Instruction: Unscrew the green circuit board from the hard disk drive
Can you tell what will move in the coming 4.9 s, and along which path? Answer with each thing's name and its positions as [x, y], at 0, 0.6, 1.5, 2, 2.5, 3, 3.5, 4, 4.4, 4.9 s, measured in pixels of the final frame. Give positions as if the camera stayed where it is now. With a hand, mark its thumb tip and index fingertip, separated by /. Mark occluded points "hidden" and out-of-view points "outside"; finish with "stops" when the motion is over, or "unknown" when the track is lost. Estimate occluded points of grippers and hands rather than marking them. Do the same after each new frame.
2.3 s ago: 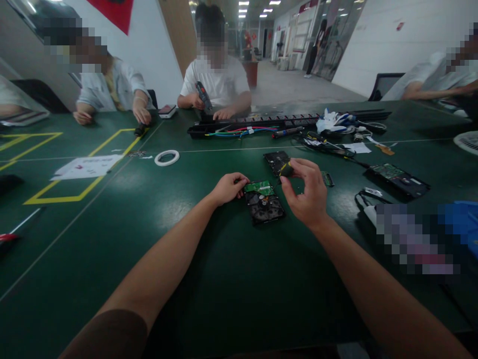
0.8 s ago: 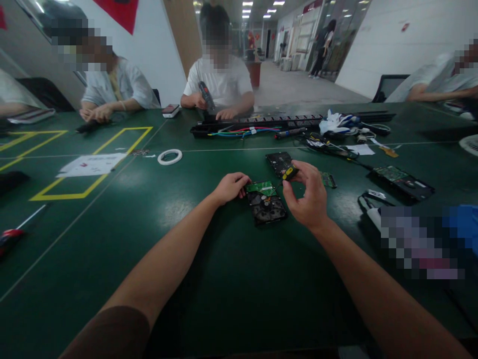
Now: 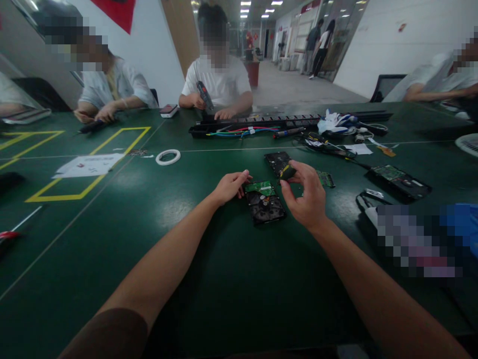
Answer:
left hand: [249, 174]/[253, 180] [255, 191]/[255, 182] stops

